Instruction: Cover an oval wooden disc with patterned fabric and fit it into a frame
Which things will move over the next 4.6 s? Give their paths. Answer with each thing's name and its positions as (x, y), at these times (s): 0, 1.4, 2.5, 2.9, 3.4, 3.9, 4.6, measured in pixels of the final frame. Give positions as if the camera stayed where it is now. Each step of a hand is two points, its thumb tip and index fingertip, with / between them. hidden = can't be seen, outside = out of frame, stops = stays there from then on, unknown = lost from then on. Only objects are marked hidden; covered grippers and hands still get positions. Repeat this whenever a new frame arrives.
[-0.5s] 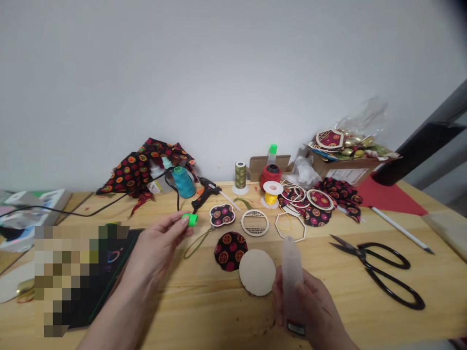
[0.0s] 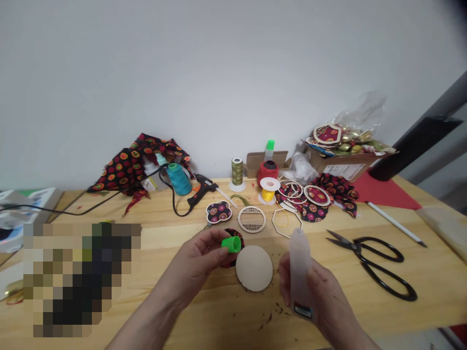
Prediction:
translucent glue bottle: (301, 273) (301, 266) (276, 286) (284, 302) (287, 274) (273, 287) (282, 302)
green bottle cap: (231, 245) (183, 220) stops
oval wooden disc: (254, 268) (254, 268) (254, 268) (251, 271) (253, 274) (254, 288) hidden
round patterned fabric piece: (229, 246) (229, 246) (227, 248) (223, 246) (218, 243) stops
left hand: (233, 247)/(232, 239) (179, 227)/(179, 218) (229, 269)/(230, 246) (225, 263)/(227, 243) (233, 278)/(239, 262) (269, 302)/(266, 270) (260, 273)/(271, 282)
right hand: (307, 271)/(281, 268) (297, 272)/(286, 253) (270, 305)/(258, 274) (283, 326)/(264, 289) (278, 281)/(269, 258) (264, 307)/(260, 280) unknown

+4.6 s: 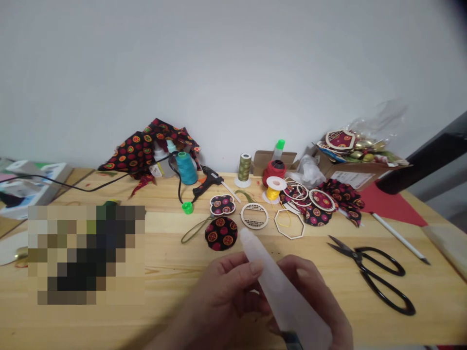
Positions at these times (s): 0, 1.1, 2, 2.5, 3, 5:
translucent glue bottle: (283, 296) (304, 294) (309, 283) (292, 297) (293, 298) (312, 292)
oval wooden disc: hidden (253, 275) (256, 263) (256, 262) (257, 264) (254, 267)
left hand: (262, 266)/(273, 275) (255, 301)/(243, 254) (248, 263)/(246, 246) (251, 268)/(250, 251) (251, 271)/(253, 251) (247, 273)/(251, 253)

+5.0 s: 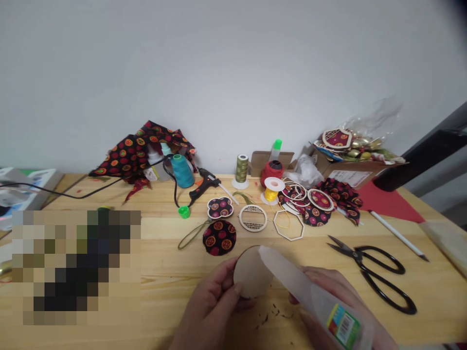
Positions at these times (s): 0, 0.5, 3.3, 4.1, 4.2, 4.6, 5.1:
translucent glue bottle: (314, 298) (316, 295) (310, 306) (293, 294) (292, 296) (291, 308) (293, 316)
oval wooden disc: (253, 272) (251, 271) (246, 259) (259, 274) (258, 274) (257, 270) (255, 268)
left hand: (247, 280)/(250, 258) (244, 275)/(244, 255) (236, 266)/(237, 244) (258, 288)/(260, 255) (258, 288)/(260, 255) (253, 297)/(257, 252) (238, 278)/(254, 255)
right hand: (305, 303)/(309, 277) (307, 298)/(307, 277) (304, 311)/(308, 294) (285, 298)/(291, 276) (284, 301)/(289, 278) (283, 316)/(288, 289) (283, 324)/(289, 294)

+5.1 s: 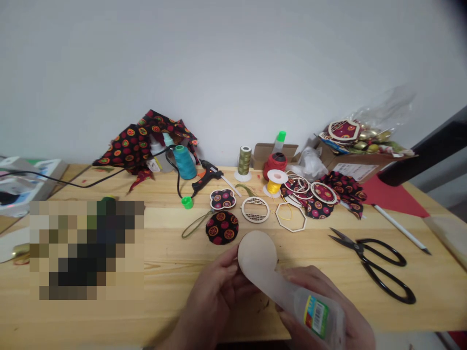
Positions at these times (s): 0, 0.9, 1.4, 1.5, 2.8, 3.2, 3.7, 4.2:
translucent glue bottle: (294, 300) (297, 305) (307, 300) (309, 298) (322, 273) (318, 265) (320, 285) (309, 286)
oval wooden disc: (257, 256) (252, 251) (248, 245) (247, 244) (255, 262) (257, 270) (253, 258) (257, 264)
left hand: (240, 265)/(256, 244) (240, 251)/(247, 233) (236, 246)/(241, 229) (236, 246)/(240, 227) (243, 257)/(253, 245) (249, 262)/(260, 254) (242, 251)/(254, 239) (246, 258)/(257, 241)
right hand: (284, 308)/(290, 280) (287, 314)/(294, 289) (297, 308)/(303, 285) (299, 306)/(306, 285) (309, 280)/(311, 256) (348, 270)/(321, 265) (324, 325)/(299, 252) (292, 293)/(294, 265)

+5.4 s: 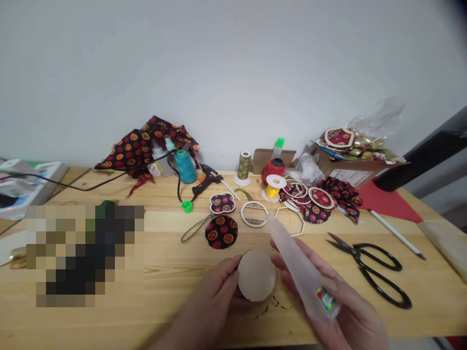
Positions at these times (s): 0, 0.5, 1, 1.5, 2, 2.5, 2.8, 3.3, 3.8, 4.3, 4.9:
translucent glue bottle: (303, 271) (310, 235) (267, 172) (254, 171) (255, 172) (259, 174) stops
round patterned fabric piece: (221, 231) (221, 231) (221, 231) (220, 232) (220, 230) (220, 228) (246, 248) (254, 256) (255, 255) (260, 258) (259, 295)
left hand: (245, 267)/(255, 252) (240, 268)/(244, 249) (233, 270)/(240, 249) (217, 255)/(224, 229) unknown
right hand: (329, 272)/(303, 243) (304, 235)/(301, 221) (260, 178)/(261, 173) (250, 177)/(254, 173) (252, 177)/(258, 173) (260, 169)/(271, 148) (260, 203)/(248, 213) (258, 245)/(257, 248) (260, 241)/(261, 246) (266, 244)/(260, 233) (269, 285)/(269, 287)

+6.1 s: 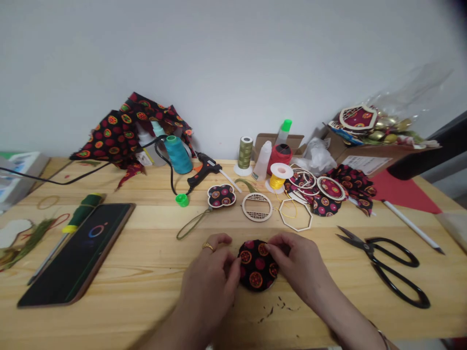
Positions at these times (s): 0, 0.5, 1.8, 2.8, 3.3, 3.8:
left hand: (236, 257)/(237, 270) (233, 258)/(234, 270) (256, 278)/(268, 258) (249, 282)/(258, 255) (225, 271)/(242, 251) (230, 260)/(227, 230)
right hand: (270, 245)/(267, 252) (270, 244)/(267, 250) (267, 276)/(262, 242) (245, 318)/(261, 253) (258, 324)/(260, 257) outside/(238, 257)

